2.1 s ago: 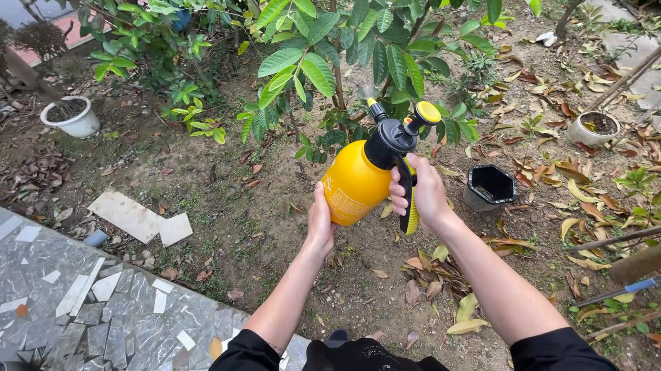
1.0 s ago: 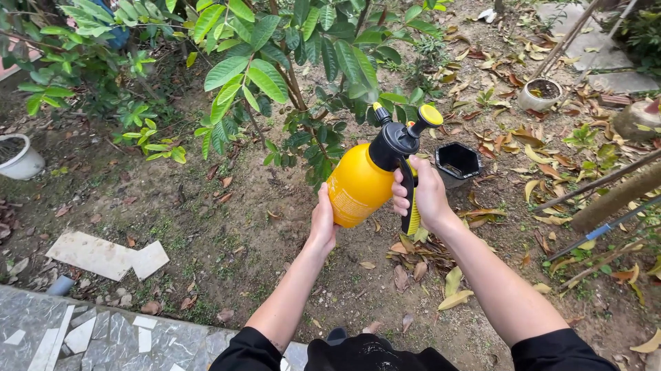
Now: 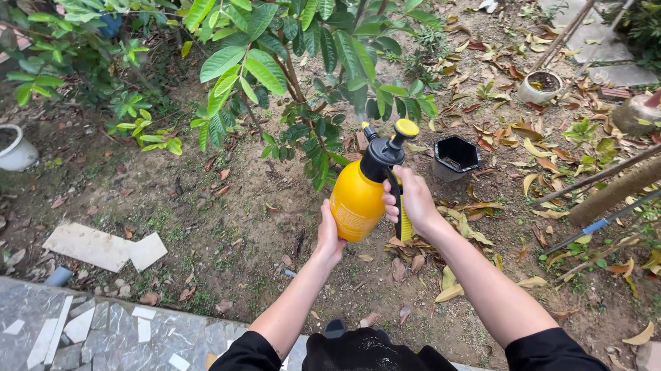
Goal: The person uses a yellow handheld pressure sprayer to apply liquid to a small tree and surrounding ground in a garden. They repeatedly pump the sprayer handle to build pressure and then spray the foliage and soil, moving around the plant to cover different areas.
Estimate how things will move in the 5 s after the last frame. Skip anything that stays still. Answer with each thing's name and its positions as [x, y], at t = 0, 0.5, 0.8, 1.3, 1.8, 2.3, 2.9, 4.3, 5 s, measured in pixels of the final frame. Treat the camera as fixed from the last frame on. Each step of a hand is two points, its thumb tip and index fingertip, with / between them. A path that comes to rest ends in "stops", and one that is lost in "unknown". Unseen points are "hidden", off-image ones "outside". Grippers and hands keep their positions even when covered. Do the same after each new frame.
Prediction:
yellow pressure sprayer: [369, 187] [351, 219] [344, 220] [368, 223] [381, 218] [396, 226] [396, 248] [355, 111] [369, 121]
left hand: [327, 193]/[343, 209] [318, 225]/[341, 237] [318, 234]/[336, 249] [335, 257]/[333, 261] [339, 259]/[339, 264] [345, 263]/[345, 268] [353, 266]/[353, 275] [321, 260]/[323, 267] [323, 265]/[327, 272]
right hand: [394, 164]/[385, 188] [363, 193]/[356, 211] [356, 203]/[351, 224] [378, 217]/[373, 236] [392, 213]/[387, 231] [406, 220]/[400, 237] [406, 239]/[404, 256] [388, 107]/[374, 129] [386, 115]/[377, 137]

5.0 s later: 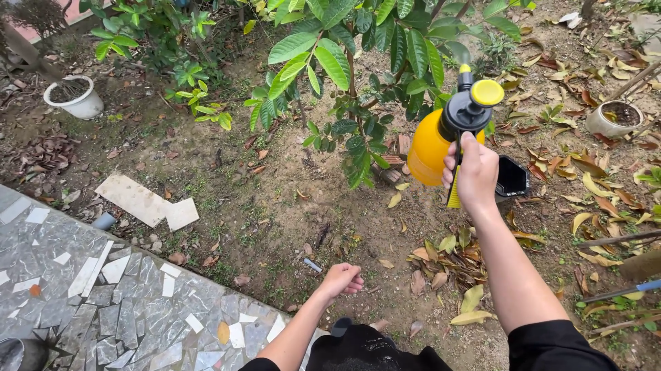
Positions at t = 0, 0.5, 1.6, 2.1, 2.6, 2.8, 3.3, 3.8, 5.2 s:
yellow pressure sprayer: [446, 137] [388, 161] [453, 136] [397, 158] [457, 178] [444, 228] [415, 295] [404, 282] [417, 262]
left hand: [358, 269]/[361, 278] [352, 276]/[355, 283] [367, 282]/[370, 289] [357, 286]/[359, 293] [363, 284]/[365, 291] [379, 254]/[376, 265] [427, 281]/[412, 268] [403, 230]/[393, 232] [420, 216]/[411, 227]
right hand: [467, 134]/[451, 155] [418, 153]/[413, 176] [473, 151]/[458, 172] [427, 158]/[417, 182] [474, 176]/[459, 194] [432, 234]/[445, 253] [408, 303]/[420, 312] [402, 303]/[416, 311] [403, 288]/[417, 298]

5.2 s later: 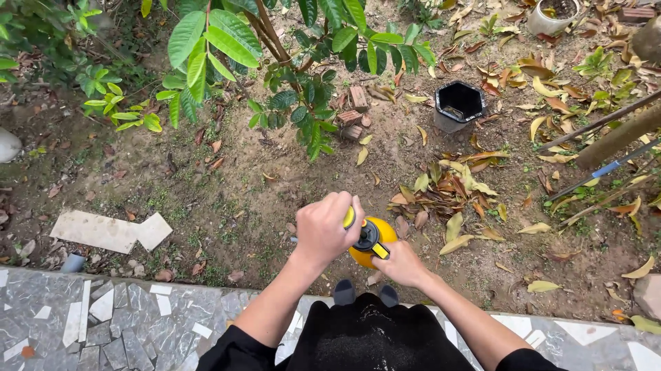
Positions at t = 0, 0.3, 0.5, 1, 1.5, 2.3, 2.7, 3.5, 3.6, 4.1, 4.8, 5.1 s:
yellow pressure sprayer: [371, 239] [379, 242] [385, 245] [443, 215] [461, 210] [435, 210] [445, 211] [586, 203] [595, 202] [599, 160] [589, 95] [552, 125]
left hand: [353, 200]/[346, 214] [376, 211]/[370, 222] [389, 221]/[381, 230] [418, 246]/[403, 235] [406, 255]/[393, 254] [374, 263]/[362, 267] [379, 267]/[366, 269] [486, 271]/[474, 281] [490, 273]/[479, 282] [483, 265]/[474, 275] [438, 259]/[431, 270] [444, 255]/[437, 264]
right hand: [370, 261]/[385, 267] [378, 266]/[390, 273] [382, 265]/[393, 274] [465, 220]/[452, 239] [481, 219]/[466, 237] [458, 220]/[441, 236] [469, 219]/[452, 236] [611, 204]/[591, 220] [621, 201]/[600, 217] [631, 171]/[604, 192] [626, 93]/[600, 121] [583, 122]/[565, 150]

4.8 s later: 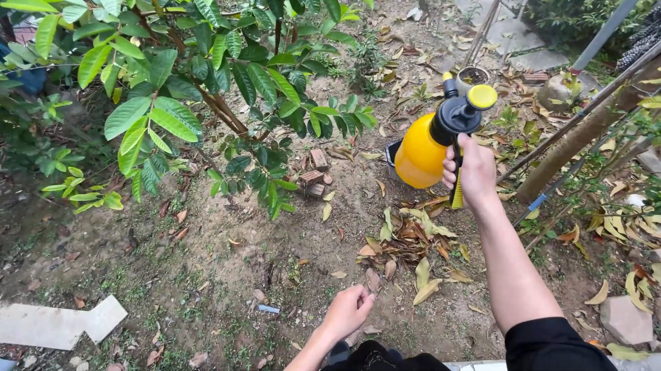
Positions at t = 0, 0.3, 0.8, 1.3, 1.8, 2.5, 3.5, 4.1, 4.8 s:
yellow pressure sprayer: [435, 141] [420, 165] [392, 236] [387, 286] [369, 285] [368, 223] [384, 215] [396, 221] [393, 223]
left hand: [372, 298]/[366, 309] [377, 292]/[370, 303] [382, 243]/[390, 255] [390, 281]/[395, 303] [374, 275]/[377, 297] [360, 234]/[369, 252] [374, 225]/[382, 245] [386, 225]/[392, 248] [386, 226]/[390, 247]
right hand: [458, 138]/[447, 159] [440, 161]/[434, 183] [399, 225]/[393, 247] [379, 273]/[387, 294] [396, 305]/[398, 314] [392, 288]/[392, 294] [393, 300]/[392, 305] [400, 304]/[400, 310] [397, 306]/[397, 314]

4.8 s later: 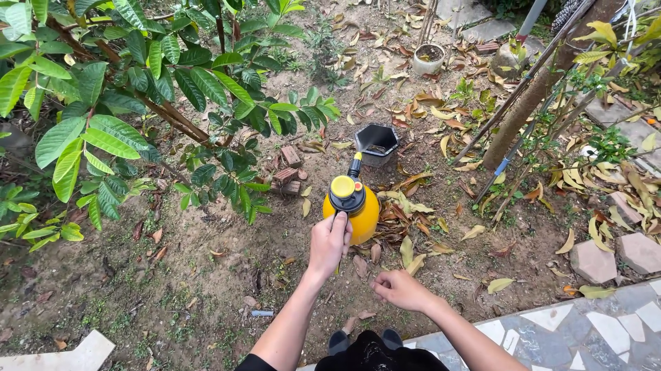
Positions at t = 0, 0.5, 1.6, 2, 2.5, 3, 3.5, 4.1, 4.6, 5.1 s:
yellow pressure sprayer: [350, 209] [337, 213] [306, 225] [296, 228] [294, 231] [313, 225] [343, 220] [386, 218] [398, 215] [378, 201]
left hand: [343, 213]/[351, 233] [330, 216]/[339, 235] [300, 225]/[313, 242] [290, 229]/[305, 246] [290, 231]/[303, 248] [308, 227]/[319, 245] [338, 220]/[348, 240] [381, 218]/[390, 238] [392, 213]/[402, 233] [372, 201]/[382, 220]
right hand: [372, 288]/[374, 296] [366, 287]/[370, 295] [358, 283]/[362, 289] [352, 282]/[352, 278] [352, 289]/[351, 288] [360, 291]/[361, 292] [378, 291]/[377, 290] [413, 290]/[411, 290] [424, 282]/[421, 283] [408, 255]/[405, 247]

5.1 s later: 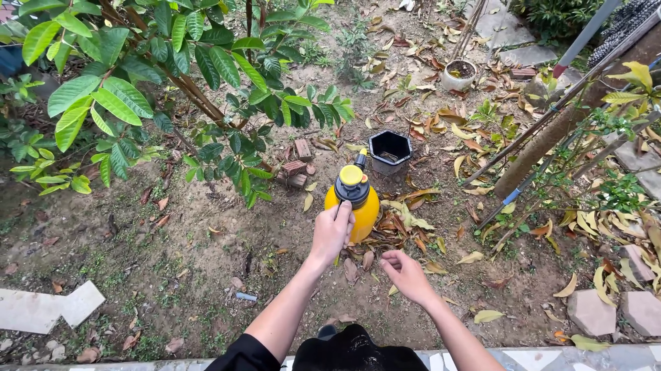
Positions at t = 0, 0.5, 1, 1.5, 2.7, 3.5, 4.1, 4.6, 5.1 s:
yellow pressure sprayer: [352, 204] [328, 198] [308, 196] [299, 196] [430, 211] [448, 219] [411, 216] [403, 215] [403, 214]
left hand: [347, 203]/[353, 223] [324, 200]/[330, 220] [304, 197]/[310, 218] [298, 197]/[302, 219] [427, 214]/[433, 234] [446, 216]/[449, 239] [410, 214]/[413, 235] [400, 214]/[404, 234] [402, 213]/[406, 233]
right hand: [381, 264]/[381, 256] [361, 257]/[363, 247] [339, 254]/[352, 232] [330, 254]/[346, 225] [440, 269]/[449, 240] [445, 272]/[452, 242] [421, 267]/[427, 239] [414, 266]/[422, 237] [415, 265]/[421, 238]

